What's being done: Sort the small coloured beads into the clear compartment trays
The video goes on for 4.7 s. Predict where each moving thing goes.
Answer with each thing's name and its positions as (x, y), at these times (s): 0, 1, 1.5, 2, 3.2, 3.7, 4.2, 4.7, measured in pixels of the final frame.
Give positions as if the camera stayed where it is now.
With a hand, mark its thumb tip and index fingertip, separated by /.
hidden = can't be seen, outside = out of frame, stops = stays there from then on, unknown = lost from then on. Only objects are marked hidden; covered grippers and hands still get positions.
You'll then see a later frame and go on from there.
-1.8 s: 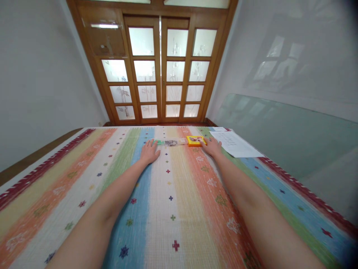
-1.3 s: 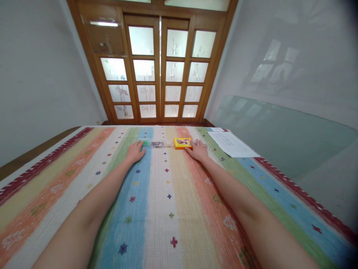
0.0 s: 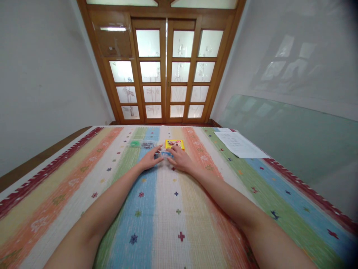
clear box for blue beads: (166, 153) (164, 153) (162, 154) (161, 151) (164, 152) (166, 149) (166, 153) (190, 140)
left hand: (162, 158)/(163, 147) (160, 157)/(160, 144) (161, 158)/(164, 151) (158, 153)/(158, 152) (160, 149)/(165, 149) (163, 152)/(164, 149) (162, 151)/(165, 151) (166, 167)/(166, 156)
right hand: (169, 158)/(167, 150) (171, 152)/(167, 149) (170, 152)/(165, 146) (169, 152)/(165, 149) (167, 155)/(165, 143) (167, 155)/(171, 139) (166, 158)/(166, 143) (189, 143)/(193, 137)

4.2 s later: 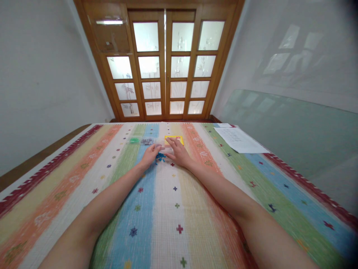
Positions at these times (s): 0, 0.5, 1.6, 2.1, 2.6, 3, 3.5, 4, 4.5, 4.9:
yellow plastic box with picture lid: (175, 140) (175, 140) (171, 140) (172, 145) (172, 146) (170, 139) (164, 142) (165, 141) (165, 140) (163, 142)
clear box for blue beads: (165, 149) (189, 136) (195, 141) stops
left hand: (162, 147)/(164, 147) (165, 163)/(166, 153) (165, 161)/(168, 159) (160, 154)/(163, 152) (161, 157)/(164, 152) (157, 149)/(158, 143) (153, 147)/(154, 144) (149, 145)/(152, 141) (151, 145)/(149, 142) (154, 143)/(152, 137)
right hand: (166, 154)/(165, 139) (189, 139)/(193, 132) (176, 148)/(179, 142) (179, 143)/(180, 142) (180, 142)/(178, 142) (182, 137)/(179, 144) (171, 144)/(171, 141) (169, 145)/(169, 148) (172, 143)/(169, 140) (167, 151)/(170, 135)

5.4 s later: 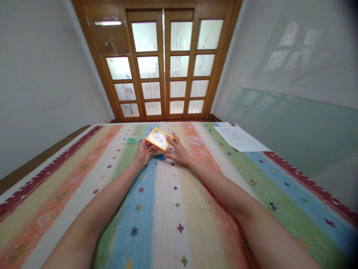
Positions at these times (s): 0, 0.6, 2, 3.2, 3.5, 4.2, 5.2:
yellow plastic box with picture lid: (159, 140) (161, 143) (175, 139) stops
left hand: (147, 139)/(153, 140) (158, 145)/(157, 141) (154, 148)/(157, 148) (155, 150)/(158, 150) (154, 148)/(157, 148) (157, 144)/(157, 138) (153, 144)/(153, 140)
right hand: (165, 156)/(167, 137) (167, 152)/(163, 145) (191, 143)/(192, 139) (182, 145)/(179, 139) (182, 144)/(179, 139) (182, 145)/(177, 141) (181, 144)/(177, 138)

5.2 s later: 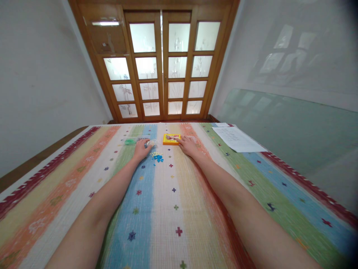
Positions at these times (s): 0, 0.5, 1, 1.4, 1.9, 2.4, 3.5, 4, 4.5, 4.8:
small clear box for yellow beads: (152, 144) (154, 147) (158, 148) (160, 149) (161, 150) (162, 147) (161, 144) (157, 142) (151, 144) (152, 144)
left hand: (151, 146)/(151, 141) (153, 146)/(153, 140) (157, 149)/(156, 141) (162, 149)/(161, 143) (162, 151)/(162, 142) (156, 150)/(161, 146) (160, 145)/(162, 140) (158, 145)/(156, 138) (150, 145)/(147, 141) (151, 146)/(147, 143)
right hand: (180, 145)/(176, 139) (177, 146)/(174, 140) (174, 146)/(171, 140) (166, 151)/(162, 148) (167, 149)/(165, 147) (170, 145)/(166, 141) (168, 149)/(163, 145) stops

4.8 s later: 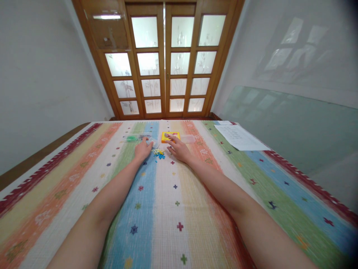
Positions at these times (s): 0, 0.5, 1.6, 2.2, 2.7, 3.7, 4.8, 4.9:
clear box for dark beads: (144, 137) (144, 137) (144, 137) (144, 137) (146, 136) (161, 145) (165, 143) (165, 143)
clear box of green beads: (131, 138) (131, 138) (131, 138) (131, 137) (128, 139) (123, 145) stops
left hand: (152, 143)/(149, 140) (150, 144)/(150, 144) (152, 145)/(152, 140) (142, 142)/(141, 137) (147, 140)/(146, 133) (165, 148)/(161, 140) (160, 151)/(160, 136) (159, 150)/(160, 139)

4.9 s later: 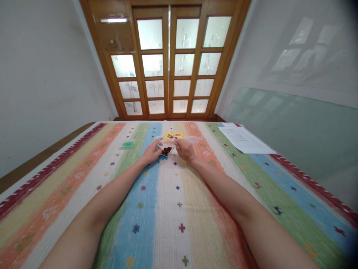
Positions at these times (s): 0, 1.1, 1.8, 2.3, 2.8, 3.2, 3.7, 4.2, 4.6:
clear box for dark beads: (168, 143) (166, 141) (154, 138) (141, 139) (144, 138) stops
left hand: (162, 150)/(163, 140) (161, 143)/(163, 139) (154, 140)/(150, 135) (142, 140)/(135, 136) (143, 142)/(141, 137) (145, 145)/(144, 140) (146, 147)/(146, 143) (127, 146)/(127, 139) (128, 142)/(125, 140)

